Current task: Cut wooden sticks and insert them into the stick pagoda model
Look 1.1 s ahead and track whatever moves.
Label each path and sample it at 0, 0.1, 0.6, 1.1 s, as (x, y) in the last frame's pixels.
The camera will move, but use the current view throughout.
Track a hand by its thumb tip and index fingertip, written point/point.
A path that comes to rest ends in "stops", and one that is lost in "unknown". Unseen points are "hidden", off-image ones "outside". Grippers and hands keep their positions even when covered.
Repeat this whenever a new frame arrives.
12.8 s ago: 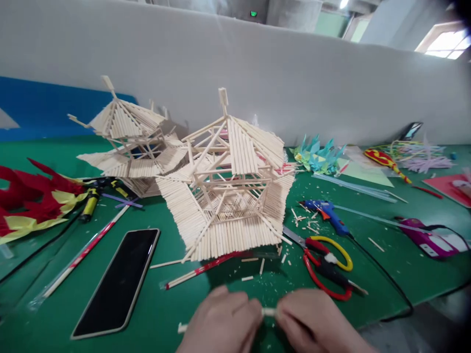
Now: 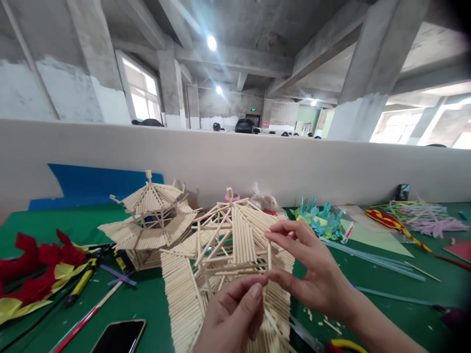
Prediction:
short cut wooden stick: (269, 256) (263, 252) (256, 248) (255, 246)
left hand: (263, 287)/(265, 281) (260, 281)/(261, 275) (258, 278)/(260, 267) (258, 276)/(261, 266)
right hand: (270, 274)/(265, 239) (266, 268)/(260, 234) (259, 260)/(251, 230) (258, 262)/(262, 227)

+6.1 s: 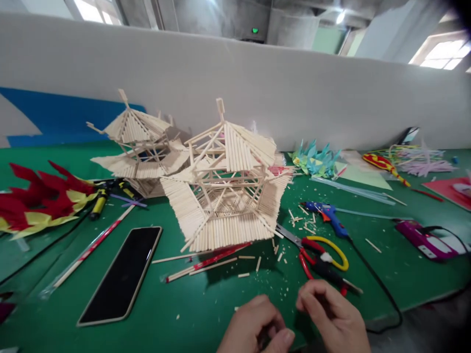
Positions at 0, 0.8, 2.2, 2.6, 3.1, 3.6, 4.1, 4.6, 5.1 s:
long wooden stick: (213, 266) (213, 266) (213, 266) (213, 266) (213, 266) (213, 266) (213, 263) (215, 264) (246, 292)
right hand: (302, 296)/(304, 313) (283, 334)/(259, 298) unknown

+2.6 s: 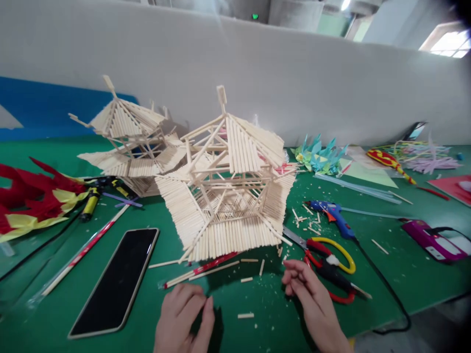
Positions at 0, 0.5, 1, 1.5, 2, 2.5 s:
long wooden stick: (214, 271) (214, 271) (214, 271) (215, 270) (216, 270) (251, 305)
right hand: (292, 275)/(285, 268) (276, 269)/(271, 262) (253, 289)/(243, 284) (309, 255)/(305, 250) (280, 264)/(276, 257) (279, 272)/(274, 273)

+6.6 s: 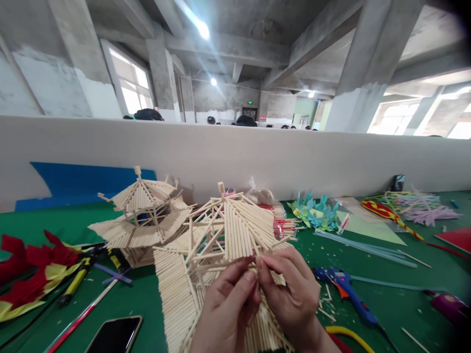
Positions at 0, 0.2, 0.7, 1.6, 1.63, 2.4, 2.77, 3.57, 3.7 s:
left hand: (262, 274)/(254, 262) (261, 276)/(252, 262) (258, 274)/(253, 263) (260, 277)/(259, 260) (260, 277)/(259, 260) (258, 274)/(256, 263) (258, 273)/(256, 263) (255, 268)/(255, 279) (255, 266)/(254, 286)
right hand: (262, 264)/(258, 264) (262, 263)/(258, 264) (262, 265)/(257, 264) (262, 260)/(260, 270) (262, 260)/(260, 270) (261, 259)/(259, 269) (262, 260)/(259, 264) (259, 260)/(267, 269) (258, 259)/(270, 270)

